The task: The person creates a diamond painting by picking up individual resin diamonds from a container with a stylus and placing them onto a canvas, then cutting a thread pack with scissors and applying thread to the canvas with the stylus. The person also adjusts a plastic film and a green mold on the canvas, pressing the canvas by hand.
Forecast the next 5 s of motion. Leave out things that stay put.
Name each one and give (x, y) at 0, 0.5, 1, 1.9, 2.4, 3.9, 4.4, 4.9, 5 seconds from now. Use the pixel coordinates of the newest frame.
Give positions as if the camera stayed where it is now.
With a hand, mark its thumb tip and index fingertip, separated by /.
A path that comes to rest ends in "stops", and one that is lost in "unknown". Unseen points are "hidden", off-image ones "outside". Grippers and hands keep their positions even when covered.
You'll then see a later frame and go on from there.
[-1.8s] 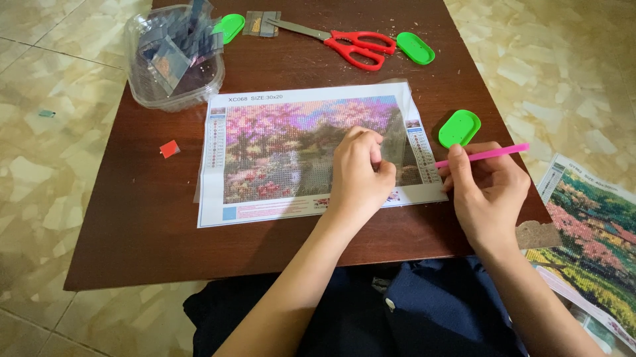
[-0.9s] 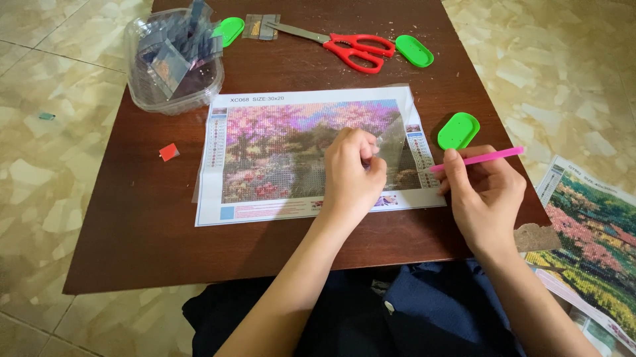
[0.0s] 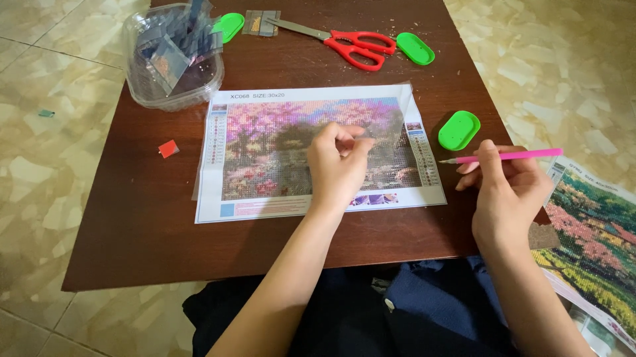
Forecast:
pink stylus pen: (501, 156) (502, 156) (501, 155) (500, 156) (450, 165) (537, 165) (533, 167) stops
left hand: (368, 143)/(356, 150) (355, 145)/(354, 145) (355, 145)/(353, 143) (354, 146)/(351, 145) (346, 137)/(350, 139) (375, 146)/(385, 132) (416, 174)/(420, 145) (433, 191)/(424, 149) (441, 205)/(428, 163)
right hand: (488, 145)/(482, 148) (490, 144)/(483, 147) (490, 144)/(483, 149) (487, 145)/(480, 150) (426, 157)/(423, 164) (529, 151)/(524, 153) (522, 152)/(516, 152) (506, 153)/(504, 151) (512, 154)/(509, 151)

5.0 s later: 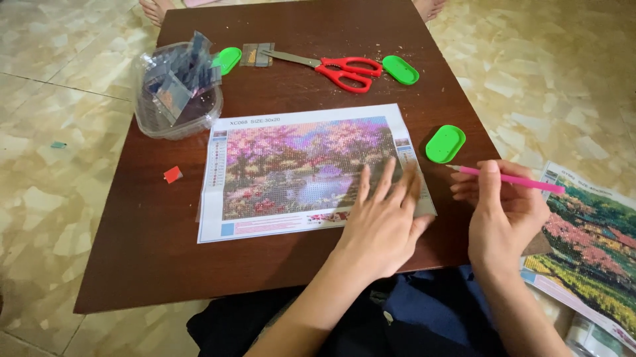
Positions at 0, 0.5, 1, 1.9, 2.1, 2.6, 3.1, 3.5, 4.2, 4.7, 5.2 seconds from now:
pink stylus pen: (506, 178) (471, 171) (522, 109) (395, 148) (291, 155) (290, 166) (340, 164) (303, 157) (326, 156) (350, 122) (309, 105)
green oval tray: (445, 144) (446, 149) (461, 88) (409, 126) stops
small packet of orange diamonds: (256, 55) (256, 55) (256, 55) (256, 55) (256, 55) (256, 55) (256, 55) (256, 55) (256, 55) (256, 55) (263, 72)
left hand: (428, 217)/(415, 176) (434, 225)/(426, 188) (431, 223)/(427, 189) (299, 172)/(301, 140) (302, 182)/(306, 134) (301, 173)/(292, 141) (275, 175)/(265, 150) (256, 156)/(261, 142) (267, 169)/(262, 146) (252, 143)/(244, 134) (290, 92)/(276, 77)
right hand: (489, 165)/(486, 163) (439, 175)/(446, 158) (489, 101)/(507, 89) (385, 153)/(391, 136) (313, 161)/(298, 136) (303, 170)/(313, 150) (339, 178)/(350, 152) (318, 163)/(329, 126) (340, 169)/(336, 145) (356, 159)/(355, 117) (331, 118)/(308, 110)

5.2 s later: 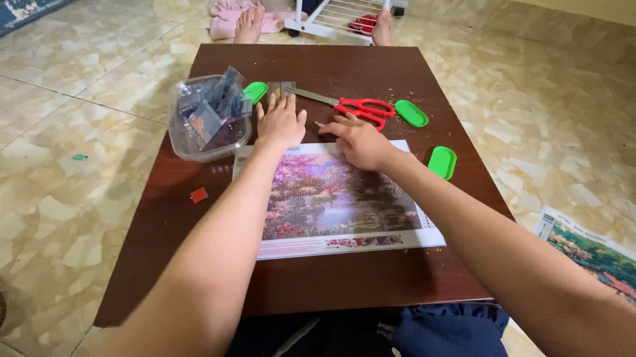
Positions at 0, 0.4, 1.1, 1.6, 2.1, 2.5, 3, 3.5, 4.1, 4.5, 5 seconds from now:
pink stylus pen: (336, 130) (397, 102) stops
red-handled scissors: (342, 105) (345, 104) (362, 80) (422, 79) (398, 87) (391, 97) (376, 150) (368, 152) (363, 149) (361, 141) (360, 124)
small packet of orange diamonds: (281, 92) (284, 101) (302, 124) (321, 116) (342, 144) (350, 150) (315, 136) (317, 138) (320, 136) (324, 132) (342, 125)
left hand: (304, 113)/(291, 97) (297, 118)/(292, 112) (303, 117)/(299, 117) (307, 99)/(284, 84) (347, 117)/(333, 105) (368, 129)/(351, 121) (326, 115)/(320, 107) (328, 119)/(321, 105) (325, 114)/(322, 107) (327, 109)/(322, 111) (338, 106)/(338, 105)
right hand: (343, 140)/(322, 132) (368, 121)/(374, 103) (376, 117)/(383, 108) (399, 121)/(401, 128) (367, 136)/(385, 133) (363, 152)/(381, 143) (373, 196)/(391, 193) (367, 201)/(389, 198) (359, 197)/(381, 197) (351, 191)/(373, 191) (364, 137)/(370, 134)

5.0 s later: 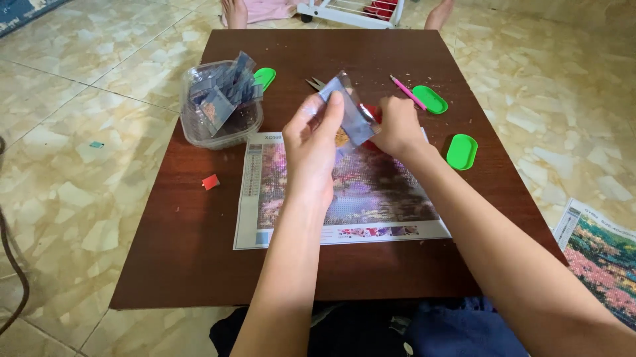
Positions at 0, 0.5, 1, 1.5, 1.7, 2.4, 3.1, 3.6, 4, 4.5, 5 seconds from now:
red-handled scissors: (366, 113) (345, 109) stops
small packet of orange diamonds: (346, 112) (458, 107) (470, 123) (470, 125) (468, 126) (467, 130) (461, 130) stops
left hand: (342, 93)/(342, 92) (466, 96)/(462, 83) (447, 125)/(452, 107) (447, 132)/(452, 124) (449, 131)/(452, 123) (447, 138)/(448, 131) stops
right hand: (370, 127)/(376, 123) (474, 111)/(449, 134) (492, 123)/(511, 117) (479, 132)/(500, 114) (472, 139)/(492, 119) (464, 139)/(480, 118) (460, 142)/(482, 112) (461, 141)/(483, 115) (461, 142)/(483, 116) (462, 141)/(485, 115) (461, 143)/(482, 120)

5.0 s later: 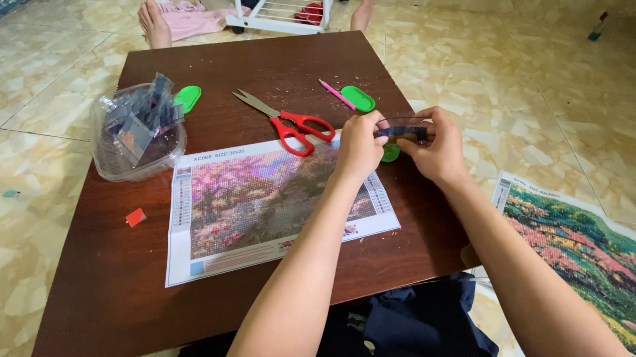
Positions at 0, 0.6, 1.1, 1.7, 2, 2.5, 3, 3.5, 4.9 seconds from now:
small packet of orange diamonds: (402, 130) (425, 108) (340, 116) (163, 139) (131, 125) (140, 148) (141, 118) (133, 122) (126, 131)
left hand: (386, 141)/(386, 134) (371, 123)/(370, 115) (328, 110)/(336, 84) (149, 131)/(145, 127) (91, 104)/(100, 100) (92, 104)/(108, 91) (169, 156)/(140, 147) (106, 129)/(100, 120) (264, 175)/(263, 157)
right hand: (401, 142)/(417, 117) (421, 120)/(429, 119) (354, 136)/(348, 129) (307, 162)/(289, 183) (324, 167)/(315, 177) (329, 177)/(319, 178) (333, 178)/(325, 178) (340, 177)/(330, 177) (322, 145)/(324, 136)

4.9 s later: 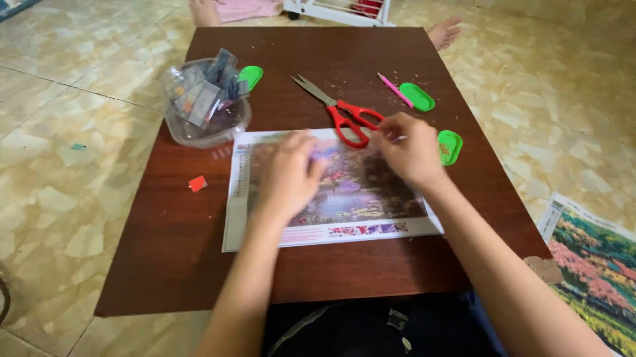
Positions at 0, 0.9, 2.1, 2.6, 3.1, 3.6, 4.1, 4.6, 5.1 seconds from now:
red-handled scissors: (340, 107) (332, 93) stops
green oval tray: (448, 148) (448, 148) (448, 148) (448, 148) (448, 148) (448, 151) (449, 146) (382, 134) (343, 144)
diamond painting canvas with pink trees and lake: (330, 185) (343, 205) (343, 205) (343, 205) (343, 205) (343, 205) (351, 206) (389, 219) (387, 219)
clear plastic cover film: (330, 183) (343, 203) (343, 203) (343, 203) (343, 203) (343, 203) (351, 204) (389, 217) (387, 217)
left hand: (321, 159)/(321, 142) (328, 189)/(328, 158) (323, 176)/(317, 154) (317, 176)/(307, 155) (326, 180)/(291, 153) (296, 181)/(259, 152) (303, 188)/(272, 162) (303, 171)/(287, 151) (308, 172)/(299, 159)
right hand: (375, 137)/(378, 128) (312, 172)/(310, 160) (328, 185)/(335, 157) (338, 185)/(347, 157) (353, 190)/(355, 158) (471, 161)/(433, 139) (464, 162)/(445, 131) (395, 156)/(382, 121) (353, 140)/(353, 117)

